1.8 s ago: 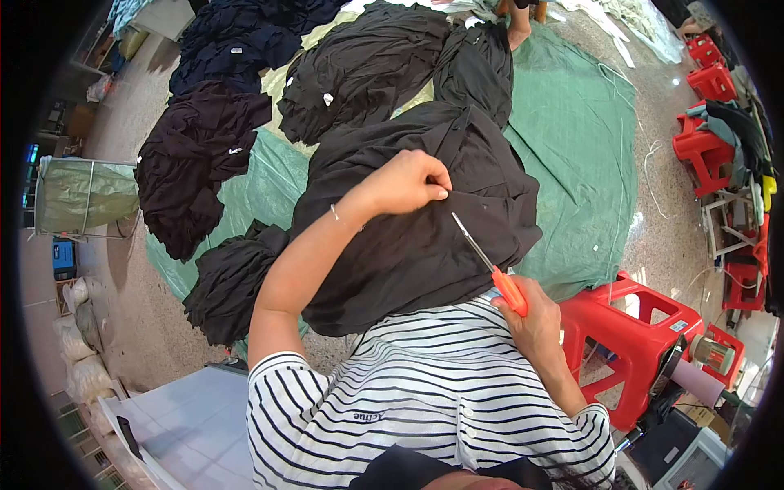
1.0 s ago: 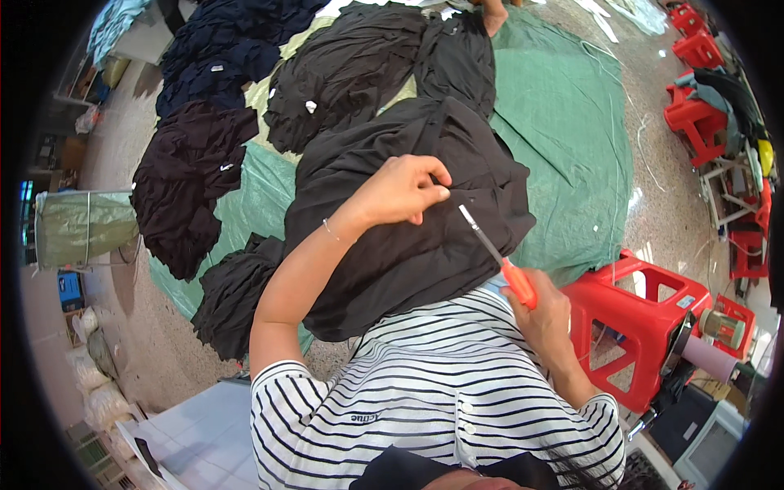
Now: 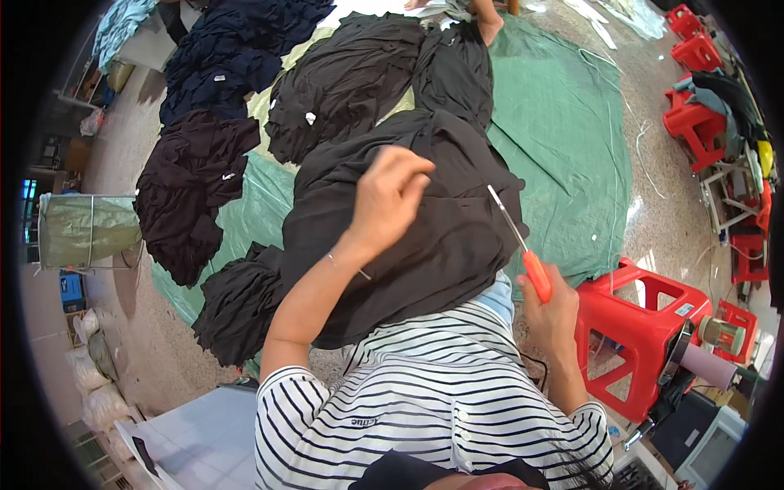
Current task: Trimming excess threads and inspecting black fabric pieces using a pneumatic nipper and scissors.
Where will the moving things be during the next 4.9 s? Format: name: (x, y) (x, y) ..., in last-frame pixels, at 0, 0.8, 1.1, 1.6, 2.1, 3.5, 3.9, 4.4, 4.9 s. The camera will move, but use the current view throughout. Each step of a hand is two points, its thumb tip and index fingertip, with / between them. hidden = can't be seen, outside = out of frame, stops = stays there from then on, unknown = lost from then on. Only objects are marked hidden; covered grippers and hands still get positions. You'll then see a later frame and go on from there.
orange-handled thread nipper: (532, 265) (490, 240) (502, 221) (496, 214) (541, 205) (573, 205) (562, 202) (543, 203) (516, 142)
black polo shirt: (404, 243) (394, 232) (393, 229) (398, 227) (404, 225) (319, 15) (452, 59) (445, 70) (445, 70)
left hand: (422, 177)/(428, 163) (409, 179)/(409, 172) (425, 154)/(426, 141) (423, 155)/(421, 144) (439, 141)/(414, 108) unknown
right hand: (516, 278)/(531, 269) (488, 258)/(512, 255) (495, 238)/(518, 234) (488, 231)/(518, 235) (524, 216)/(539, 213) (561, 208)/(565, 215) (551, 207)/(557, 214) (532, 210)/(543, 211) (495, 159)/(504, 148)

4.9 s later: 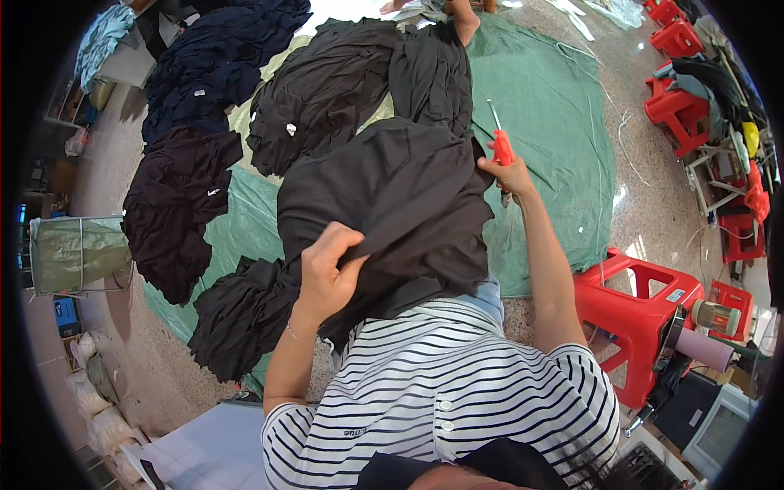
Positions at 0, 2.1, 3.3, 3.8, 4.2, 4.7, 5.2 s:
orange-handled thread nipper: (501, 142) (534, 219) (496, 232) (508, 229) (497, 233) (507, 211) (501, 221)
black polo shirt: (390, 214) (383, 234) (379, 235) (386, 228) stops
left hand: (365, 251)/(359, 242) (401, 179)/(400, 171) (428, 192)/(419, 181) (438, 168)/(440, 160) (425, 162)/(427, 156) (445, 173)/(434, 155) (393, 127)/(395, 116)
right hand: (480, 160)/(489, 149) (526, 235)/(541, 210) (484, 248)/(503, 245) (498, 245)/(515, 239) (492, 249)/(509, 247) (496, 224)/(515, 228) (490, 235)/(508, 231)

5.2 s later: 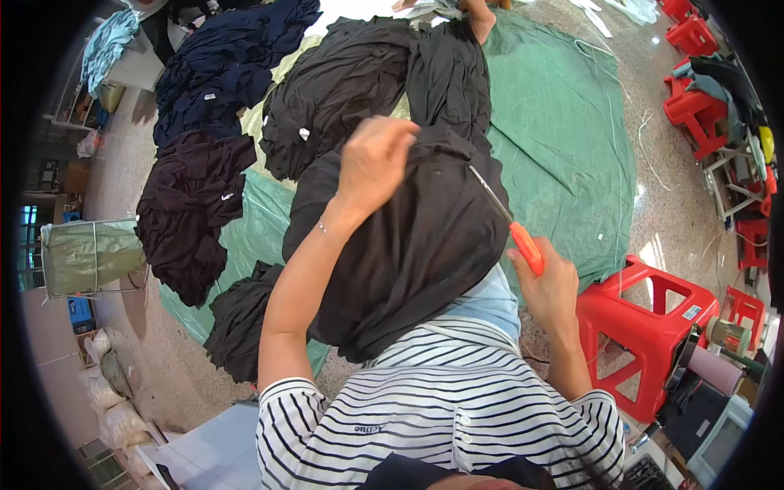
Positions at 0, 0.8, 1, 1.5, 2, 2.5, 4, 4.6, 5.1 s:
orange-handled thread nipper: (521, 238) (483, 258) (512, 248) (514, 246) (510, 245) (571, 227) (555, 224) (554, 229) (561, 227)
black polo shirt: (398, 243) (400, 242) (395, 243) (398, 243) (399, 241) (387, 230) outside (445, 74) (476, 20)
left hand: (407, 138)/(410, 126) (401, 166)/(397, 172) (433, 181)/(422, 167) (439, 168)/(439, 162) (437, 165)/(442, 160) (456, 233)/(465, 213) outside (445, 20)/(442, 13) (477, 54)/(480, 42)
right hand: (509, 253)/(527, 247) (473, 276)/(493, 268) (501, 264)/(518, 256) (504, 261)/(525, 264) (500, 258)/(522, 263) (555, 236)/(566, 237) (542, 229)/(551, 235) (541, 234)/(550, 241) (548, 230)/(556, 236)

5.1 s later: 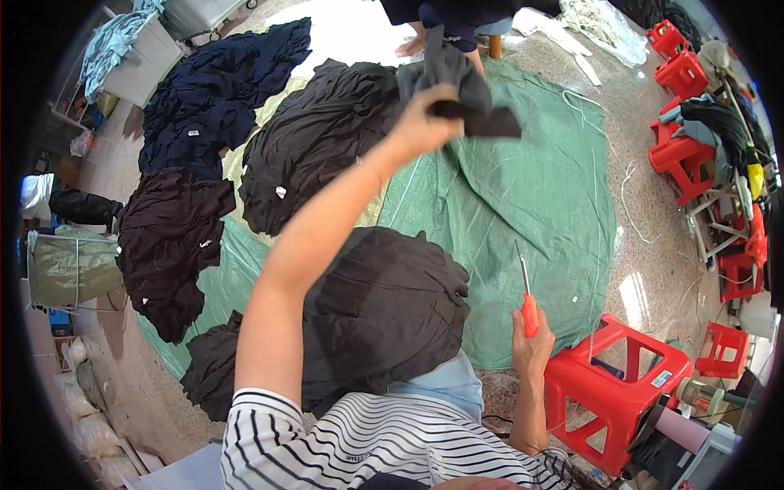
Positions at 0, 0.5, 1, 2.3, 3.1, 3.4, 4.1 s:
orange-handled thread nipper: (529, 306) (520, 308) (483, 241) (537, 265) (477, 339) (471, 339) (457, 347)
black polo shirt: (456, 88) (422, 150) stops
black polo shirt: (382, 310) (382, 310) (370, 298) (365, 311) (372, 326) stops
left hand: (453, 129)/(458, 116) (399, 302)/(398, 288) (331, 329)/(314, 308) (323, 425)/(317, 416) (388, 267)/(389, 247) (391, 272)/(389, 256) (384, 264)/(391, 241)
right hand: (515, 311)/(523, 314) (508, 318)/(519, 313) (471, 253)/(475, 240) (522, 283)/(527, 263) (466, 355)/(483, 336) (459, 356)/(479, 340) (445, 364)/(462, 353)

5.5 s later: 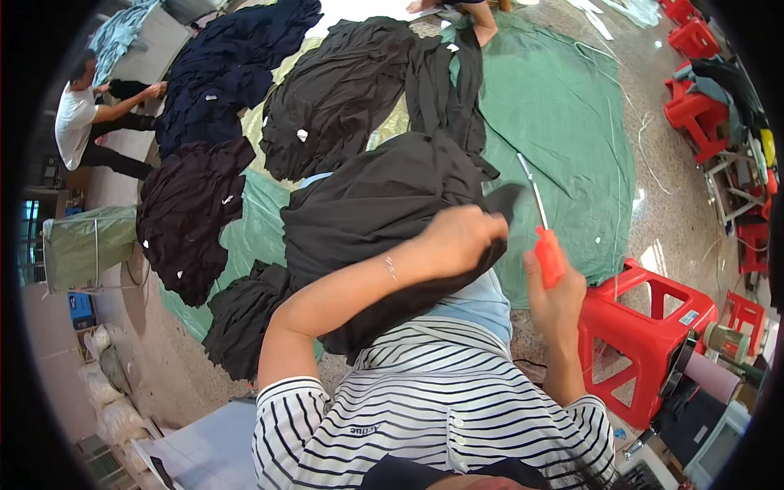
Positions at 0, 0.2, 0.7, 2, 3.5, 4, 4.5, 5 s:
orange-handled thread nipper: (548, 244) (526, 250) (505, 255) (510, 225) (564, 224) (580, 227) (562, 218) (554, 214)
black polo shirt: (386, 223) (385, 234) (393, 244) (400, 242) (396, 245) (280, 236) (330, 107) (391, 9)
left hand: (479, 228)/(488, 218) (457, 194)/(464, 189) (430, 180)/(435, 177) (433, 162)/(437, 155) (482, 202)/(472, 135) (214, 187)/(229, 146) unknown
right hand: (519, 256)/(533, 260) (508, 262)/(525, 262) (493, 270)/(512, 269) (497, 240)/(517, 241) (543, 227)/(558, 212) (563, 230)/(574, 216) (546, 221)/(558, 210) (539, 219)/(552, 210)

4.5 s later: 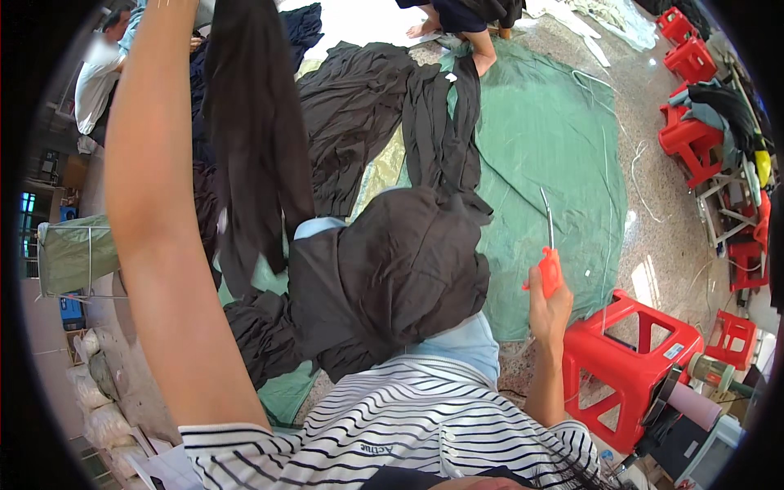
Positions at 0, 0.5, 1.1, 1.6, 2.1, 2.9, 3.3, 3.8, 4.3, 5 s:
orange-handled thread nipper: (550, 263) (542, 257) (516, 235) (533, 165) (637, 195) (754, 302) (647, 162) (494, 217) (490, 302) (510, 281)
black polo shirt: (324, 157) (387, 50) (428, 129) stops
black polo shirt: (392, 276) (392, 276) (392, 276) (390, 278) (391, 306) (363, 463) (377, 370) (383, 309) (390, 302) (392, 303)
right hand: (534, 267)/(546, 254) (527, 263)/(541, 252) (502, 243)/(508, 229) (503, 183)/(507, 169) (597, 193)/(616, 157) (733, 257)/(742, 229) (607, 164)/(620, 133) (483, 241)/(494, 214) (487, 317)/(511, 314) (502, 296)/(519, 288)

